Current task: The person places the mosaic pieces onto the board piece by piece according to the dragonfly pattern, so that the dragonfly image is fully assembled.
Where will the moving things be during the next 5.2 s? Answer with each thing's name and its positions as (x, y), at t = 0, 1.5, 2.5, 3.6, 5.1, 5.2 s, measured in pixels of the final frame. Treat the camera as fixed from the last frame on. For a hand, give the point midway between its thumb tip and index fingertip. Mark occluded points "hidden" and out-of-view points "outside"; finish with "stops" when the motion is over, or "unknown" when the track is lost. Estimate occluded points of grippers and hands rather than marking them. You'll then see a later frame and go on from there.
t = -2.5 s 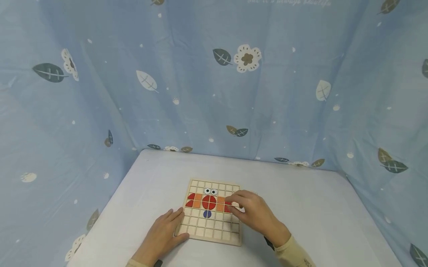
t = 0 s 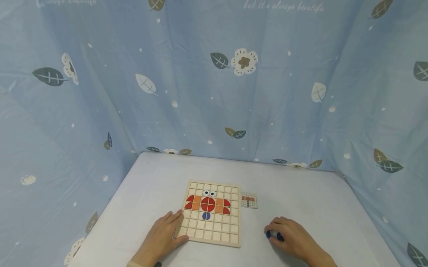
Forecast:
blue semicircle mosaic piece: (268, 234) (218, 220) (203, 223) stops
right hand: (267, 240) (216, 224) (200, 227) (199, 227) (209, 223) (216, 221)

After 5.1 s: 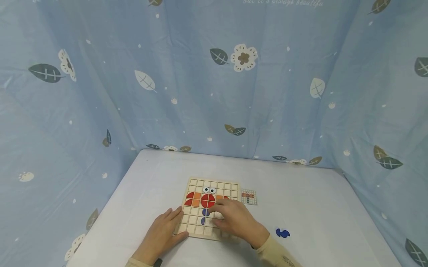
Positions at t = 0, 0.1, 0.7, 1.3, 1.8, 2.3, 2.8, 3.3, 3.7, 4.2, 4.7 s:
blue semicircle mosaic piece: (278, 232) (278, 232) (278, 232) (278, 233) (271, 230) (269, 234) (267, 236) (267, 237) (267, 236) (260, 230) (244, 219)
right hand: (209, 219) (216, 218) (269, 231) (276, 239) (266, 238) (267, 242) (266, 244) (266, 244) (265, 243) (258, 236) (242, 224)

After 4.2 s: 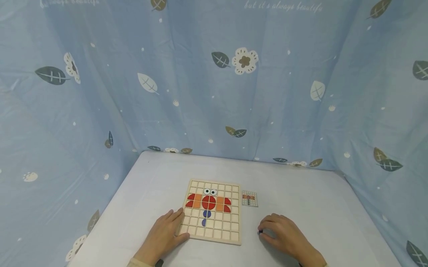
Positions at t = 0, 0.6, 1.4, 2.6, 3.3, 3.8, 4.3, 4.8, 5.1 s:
blue semicircle mosaic piece: (261, 231) (245, 220) (218, 218) (209, 222) stops
right hand: (259, 237) (243, 225) (215, 221) (205, 227) (204, 226) (209, 225) (247, 223) (289, 232) (286, 239)

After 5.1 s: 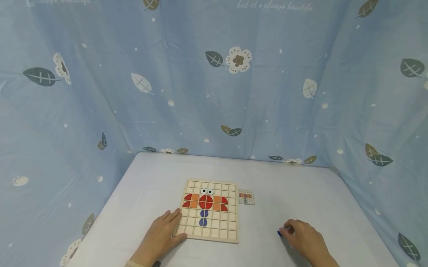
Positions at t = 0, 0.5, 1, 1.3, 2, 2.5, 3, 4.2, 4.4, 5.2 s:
blue semicircle mosaic piece: (282, 231) (281, 231) (277, 229) (276, 228) (272, 228) (259, 217) (228, 212) (200, 232) stops
right hand: (282, 236) (278, 237) (273, 236) (271, 236) (271, 236) (258, 223) (228, 216) (196, 237) stops

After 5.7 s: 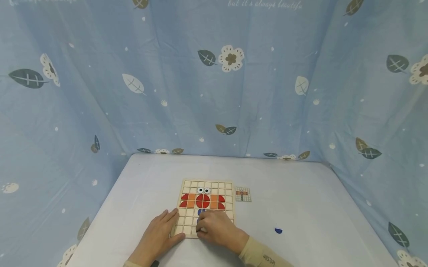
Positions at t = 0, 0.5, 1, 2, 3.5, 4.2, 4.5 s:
blue semicircle mosaic piece: (278, 231) (278, 231) (278, 231) hidden (272, 228) (269, 228) (267, 227)
right hand: (195, 235) (193, 236) (193, 237) (241, 223) (271, 236) (268, 237) (266, 236)

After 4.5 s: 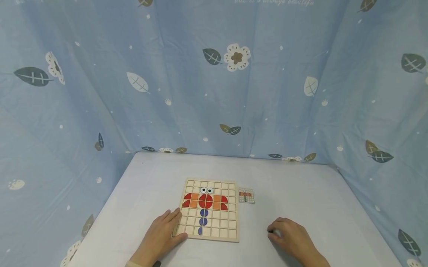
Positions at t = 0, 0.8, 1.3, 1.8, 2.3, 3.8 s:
blue semicircle mosaic piece: (271, 231) (238, 220) (217, 223) (210, 220) (209, 225) (205, 230)
right hand: (269, 239) (236, 224) (215, 229) (207, 225) (205, 231) (201, 236)

